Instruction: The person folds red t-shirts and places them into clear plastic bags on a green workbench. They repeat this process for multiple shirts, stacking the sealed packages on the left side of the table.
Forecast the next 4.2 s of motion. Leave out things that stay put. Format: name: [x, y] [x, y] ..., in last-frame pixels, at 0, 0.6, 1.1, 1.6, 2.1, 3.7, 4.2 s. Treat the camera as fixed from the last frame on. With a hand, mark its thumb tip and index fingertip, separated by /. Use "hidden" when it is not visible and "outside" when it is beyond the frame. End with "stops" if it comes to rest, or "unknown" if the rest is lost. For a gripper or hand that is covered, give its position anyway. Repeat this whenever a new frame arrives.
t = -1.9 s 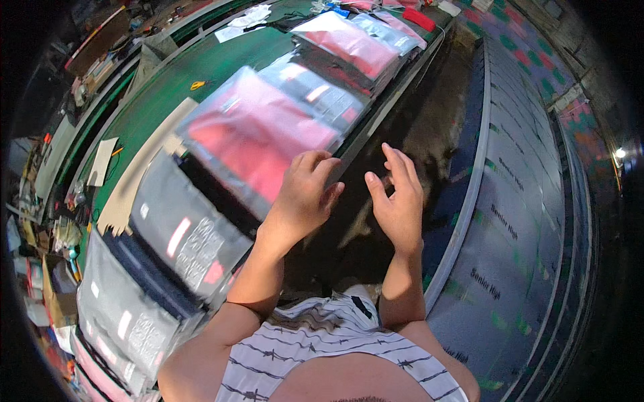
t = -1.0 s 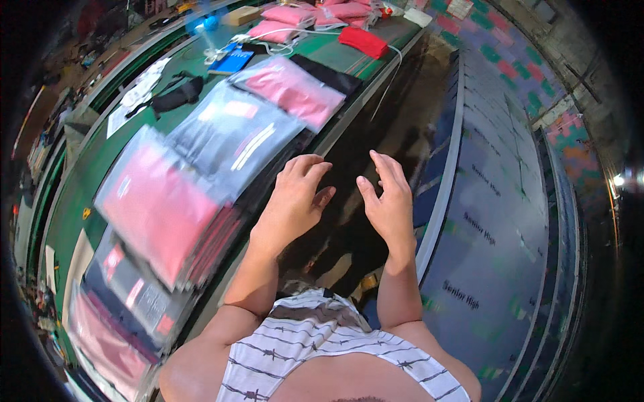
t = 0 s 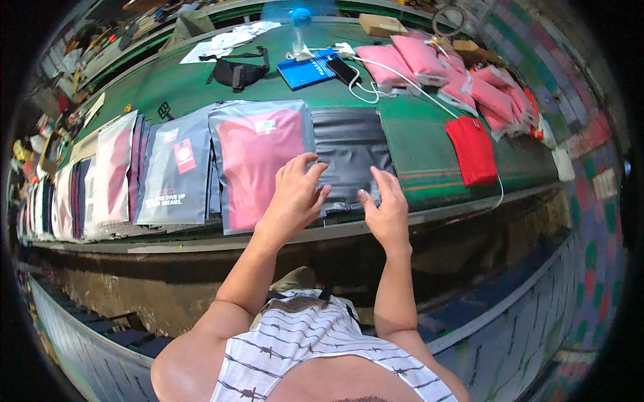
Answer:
left hand: [328, 189]/[325, 165] [266, 143]/[234, 125] [262, 130]/[241, 122] [264, 115]/[249, 106] [267, 124]/[254, 119] [377, 194]/[368, 181] [386, 184]/[378, 172]
right hand: [364, 192]/[375, 169] [281, 147]/[299, 114] [269, 135]/[288, 114] [267, 121]/[267, 110] [270, 125]/[274, 118] [382, 182]/[387, 177] [389, 175]/[394, 174]

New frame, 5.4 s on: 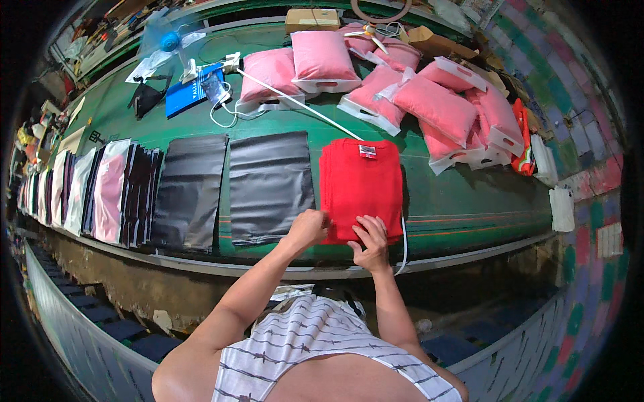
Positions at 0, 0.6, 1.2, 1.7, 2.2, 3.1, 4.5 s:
folded red t-shirt: [361, 191] [359, 194] [323, 239] [263, 167] [264, 187] [284, 170] [283, 246]
left hand: [328, 224]/[323, 223] [327, 182]/[341, 198] [305, 233]/[311, 216] [233, 177]/[235, 169] [250, 213]/[262, 206] [272, 244]/[275, 241] [261, 230]/[265, 212]
right hand: [354, 241]/[356, 228] [347, 234]/[345, 230] [351, 207]/[370, 189] [303, 172]/[304, 169] [278, 226]/[281, 206] [295, 207]/[298, 198] [333, 264]/[323, 247]

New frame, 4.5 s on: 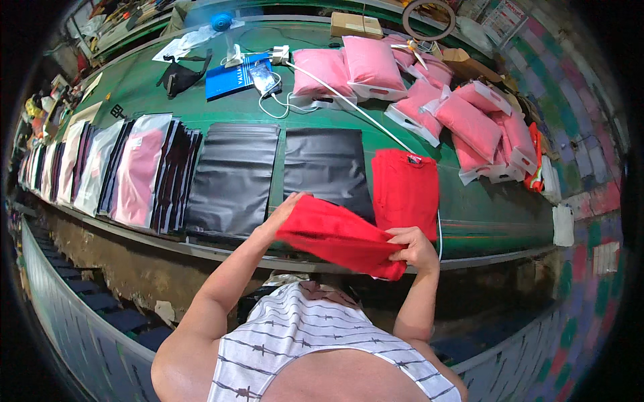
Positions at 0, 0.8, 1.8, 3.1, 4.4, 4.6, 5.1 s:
black-backed clear plastic bag: [326, 176] [321, 166] [330, 167] [322, 182] [320, 183] [323, 184] [318, 189]
folded red t-shirt: [340, 236] [351, 228] hidden hidden hidden hidden hidden
left hand: [309, 220]/[314, 203] [312, 214]/[328, 188] [319, 237]/[349, 214] [288, 203]/[288, 187] [299, 230]/[299, 223] [292, 203]/[288, 191] [276, 175]/[281, 175]
right hand: [389, 254]/[380, 237] [375, 245]/[373, 231] [324, 213]/[328, 196] [360, 223]/[368, 206] [355, 218]/[358, 213] [352, 201]/[359, 192] [365, 187]/[358, 186]

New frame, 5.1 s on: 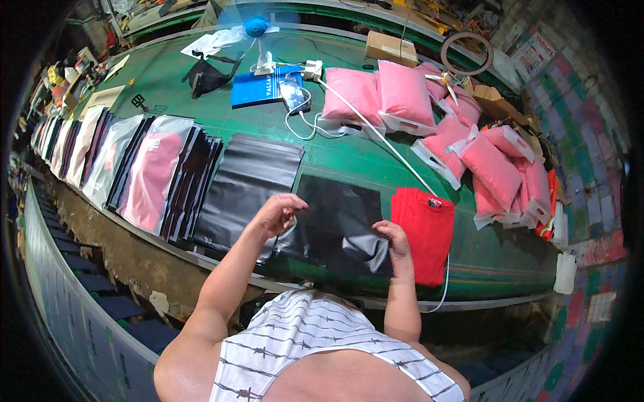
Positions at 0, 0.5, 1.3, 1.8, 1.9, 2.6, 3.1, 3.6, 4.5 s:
black-backed clear plastic bag: [337, 223] [339, 212] [339, 209] [338, 211] [338, 212] [337, 215] [336, 214] [335, 214] [340, 212]
left hand: [297, 205]/[302, 205] [315, 214]/[313, 197] [335, 242]/[335, 219] [336, 244]/[335, 220] [336, 242]/[336, 218] [339, 186]/[332, 168] [339, 166]/[339, 160] [312, 155]/[313, 151] [318, 237]/[320, 224]
right hand: [384, 227]/[376, 225] [376, 223]/[379, 214] [339, 210]/[345, 192] [347, 183]/[357, 170] [347, 183]/[357, 170] [348, 184]/[357, 170] [348, 184]/[358, 170] [349, 184]/[359, 170] [359, 225]/[372, 212]

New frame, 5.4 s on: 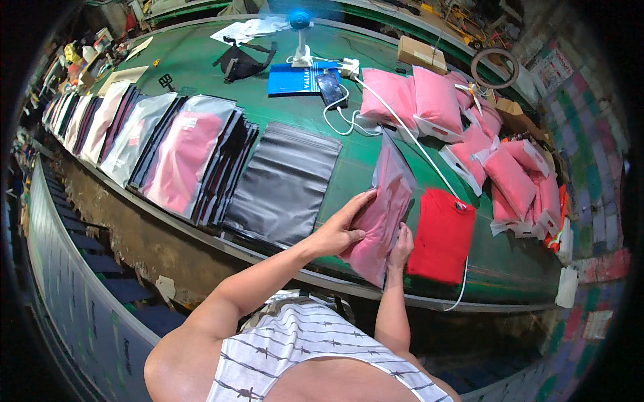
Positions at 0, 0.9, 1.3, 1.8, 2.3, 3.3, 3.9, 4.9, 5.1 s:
black-backed clear plastic bag: [382, 213] [184, 147] stops
folded red t-shirt: [380, 221] [182, 151] stops
black-backed clear plastic bag: [283, 185] [283, 185] [283, 185] [283, 185] [283, 185] [301, 198] [372, 207] [377, 212] [377, 212]
left hand: [361, 237]/[377, 192] [160, 171]/[163, 139] [164, 172]/[163, 146] [192, 189]/[194, 163] [277, 236]/[287, 215] [309, 261]/[322, 244] [366, 273]/[376, 254] [405, 279]/[408, 270] [420, 265]/[415, 261]
right hand: [401, 228]/[399, 221] [224, 163]/[246, 144] [220, 166]/[242, 151] [233, 171]/[250, 156] [314, 224]/[330, 221] [342, 228]/[351, 222] [404, 234]/[404, 230] [427, 282]/[433, 269] [433, 280]/[436, 271]

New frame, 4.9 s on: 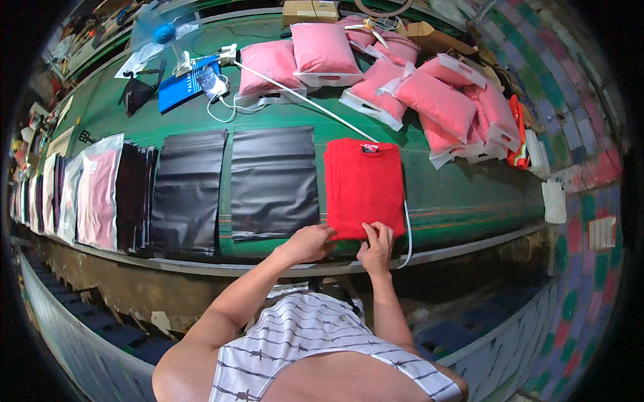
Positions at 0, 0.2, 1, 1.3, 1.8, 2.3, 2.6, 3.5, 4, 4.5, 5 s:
black-backed clear plastic bag: [274, 183] [274, 183] [274, 183] [274, 183] [274, 183] [274, 183] [274, 183] [262, 187] [261, 188] [271, 174] [263, 170]
folded red t-shirt: [364, 189] [363, 190] [358, 225] [349, 238] [281, 171] [276, 195] [273, 181] [289, 167] [291, 167] [262, 238] [278, 240]
left hand: [332, 247]/[333, 235] [344, 227]/[338, 224] [344, 215]/[337, 196] [332, 230]/[331, 218] [241, 185]/[238, 172] [248, 223]/[261, 212] [265, 214]/[275, 201] [302, 239]/[306, 233] [247, 234]/[249, 227] [252, 231]/[257, 216] [249, 222]/[252, 205]
right hand: [364, 242]/[364, 227] [370, 238]/[367, 228] [385, 216]/[392, 204] [377, 212]/[373, 207] [320, 187]/[324, 170] [300, 227]/[303, 213] [271, 228]/[281, 214] [301, 201]/[305, 191] [302, 200]/[305, 190] [306, 261]/[302, 246] [311, 267]/[309, 252]

